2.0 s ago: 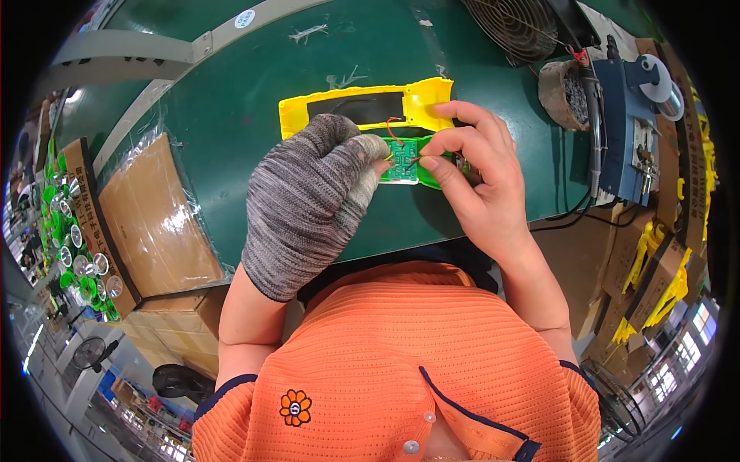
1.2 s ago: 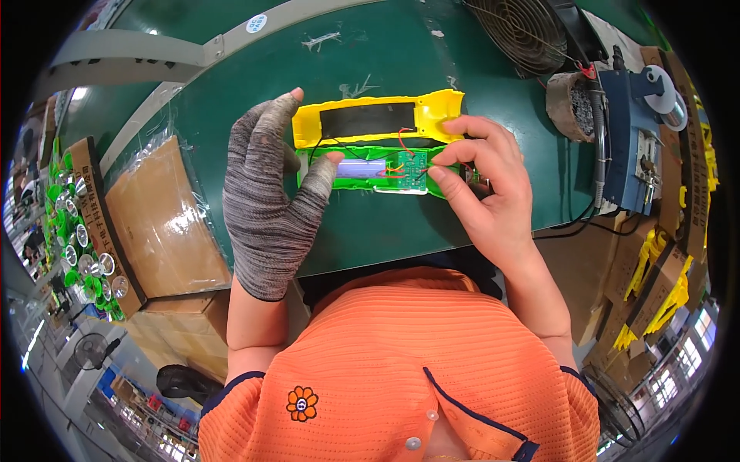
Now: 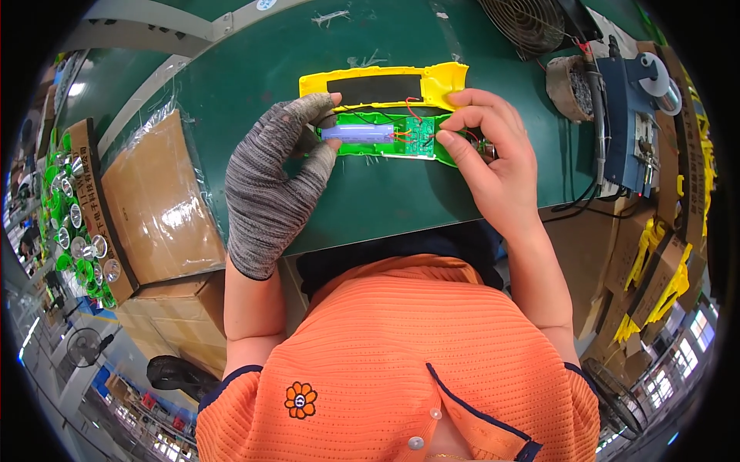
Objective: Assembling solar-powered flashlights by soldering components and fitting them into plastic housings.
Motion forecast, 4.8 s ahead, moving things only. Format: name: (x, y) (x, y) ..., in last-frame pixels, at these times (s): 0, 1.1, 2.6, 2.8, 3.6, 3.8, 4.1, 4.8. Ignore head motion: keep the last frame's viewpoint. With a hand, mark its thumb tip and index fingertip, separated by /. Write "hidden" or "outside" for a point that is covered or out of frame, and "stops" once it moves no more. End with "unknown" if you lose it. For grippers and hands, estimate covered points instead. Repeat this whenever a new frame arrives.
left hand: (330, 146)/(337, 99) (390, 140)/(387, 120) (377, 149)/(402, 132) (377, 150)/(398, 136) (321, 137)/(321, 125) (321, 139)/(320, 127) (322, 144)/(321, 132) (318, 150)/(320, 136)

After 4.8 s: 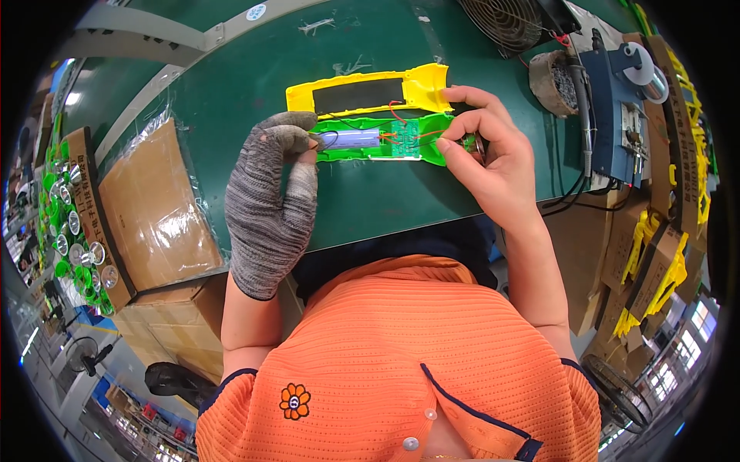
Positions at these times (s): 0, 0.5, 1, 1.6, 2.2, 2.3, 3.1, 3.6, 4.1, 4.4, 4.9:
silver reflector cup: (478, 144) (467, 153) (466, 156) (465, 156) (465, 152) (465, 151) hidden hidden hidden hidden hidden
left hand: (305, 155)/(307, 141) (309, 161)/(306, 148) (318, 159)/(319, 135) (336, 159)/(341, 122) (342, 149)/(342, 124) (342, 150)/(344, 126) (339, 157)/(335, 112) (361, 167)/(355, 117) (372, 172)/(361, 84) (350, 170)/(334, 84) (386, 158)/(388, 108)
right hand: (445, 146)/(451, 142) (437, 157)/(439, 145) (432, 157)/(434, 145) (429, 156)/(432, 144) (427, 147)/(431, 140) (428, 147)/(430, 140) (431, 150)/(432, 142) (430, 153)/(431, 143) (411, 167)/(423, 145) (416, 167)/(426, 146) (430, 144)/(414, 115)

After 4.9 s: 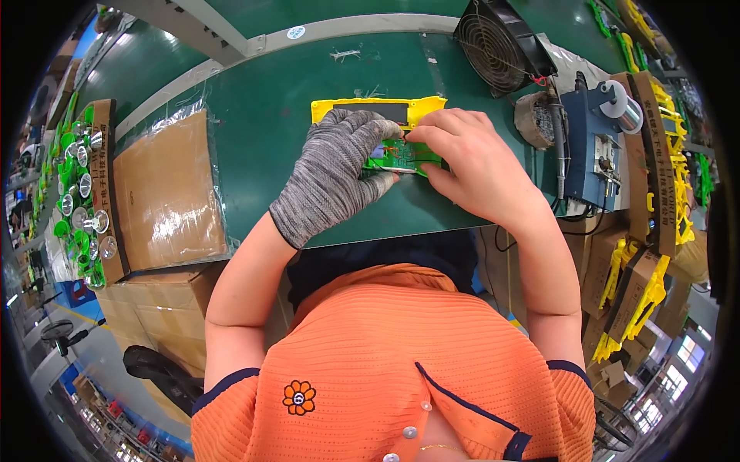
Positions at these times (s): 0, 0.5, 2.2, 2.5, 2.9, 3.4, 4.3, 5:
yellow housing half with solar panel: (378, 113) (384, 123) (390, 122) (386, 126) (386, 122) (386, 122) (397, 115) (397, 115)
small green circuit board: (402, 156) (400, 167) (395, 167) (393, 171) (393, 163) stops
left hand: (388, 174)/(396, 131) (381, 182)/(383, 149) (378, 182)/(372, 174) (377, 185)/(373, 179) (383, 184)/(380, 172) (386, 181)/(380, 167) (374, 165)/(372, 148) (374, 171)/(375, 155)
right hand: (427, 166)/(416, 140) (418, 174)/(410, 151) (423, 173)/(418, 162) (417, 169)/(419, 159) (404, 170)/(416, 166) (407, 164)/(415, 157) stops

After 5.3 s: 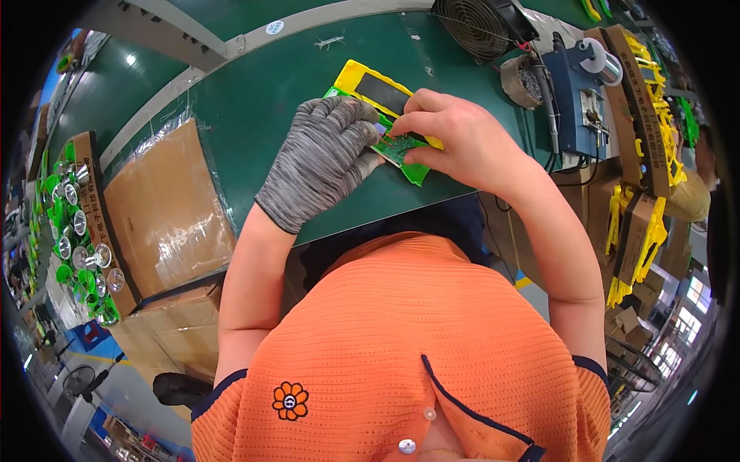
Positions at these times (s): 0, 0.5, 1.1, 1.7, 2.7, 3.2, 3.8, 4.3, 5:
green flashlight housing half with battery: (379, 136) (378, 142) (379, 146) (377, 140) (368, 125) (359, 97) (362, 96) (362, 96) (347, 99)
yellow housing half with solar panel: (387, 98) (383, 97) (385, 100) (382, 96) (379, 83) (374, 73) (378, 74) (376, 84) (376, 84)
small green circuit board: (397, 148) (397, 158) (393, 160) (394, 154) (384, 142) (390, 116) hidden hidden hidden
silver reflector cup: hidden hidden (451, 181) (435, 191) (425, 186) (422, 161) (412, 164) (404, 166) (404, 166)
left hand: (374, 164)/(375, 138) (405, 183)/(381, 145) (396, 179)/(376, 146) (386, 181)/(366, 134) (362, 151)/(336, 108) (371, 135)/(342, 74) (379, 142)/(339, 72) (372, 146)/(347, 80) (349, 140)/(345, 82)
right hand: (415, 155)/(404, 133) (417, 166)/(400, 139) (419, 172)/(402, 147) (413, 167)/(404, 139) (398, 161)/(399, 129) (389, 145)/(390, 112) (377, 114)/(382, 120) (377, 115)/(378, 120) (373, 131)/(367, 117)

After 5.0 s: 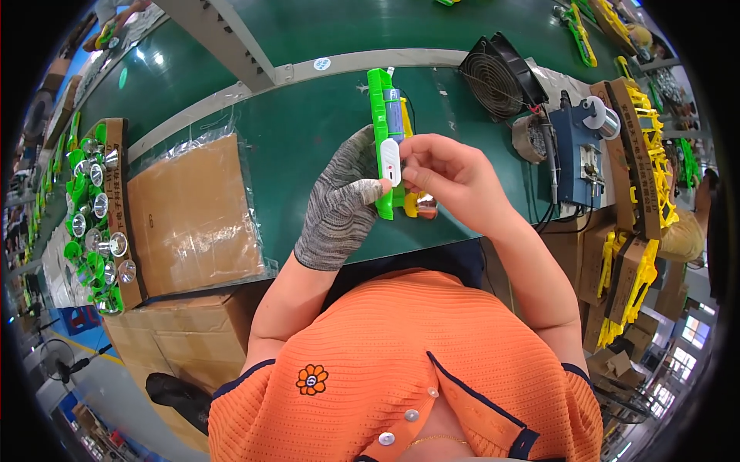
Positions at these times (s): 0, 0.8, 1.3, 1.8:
small green circuit board: hidden hidden (398, 161) (410, 139)
silver reflector cup: (425, 206) hidden hidden (430, 182)
left hand: (386, 180)/(383, 128) (394, 186)/(384, 135) (376, 165)/(374, 125) (371, 156)/(371, 124)
right hand: (404, 174)/(399, 161) (402, 195)/(404, 173) (408, 175)/(395, 154) (427, 131)/(410, 120)

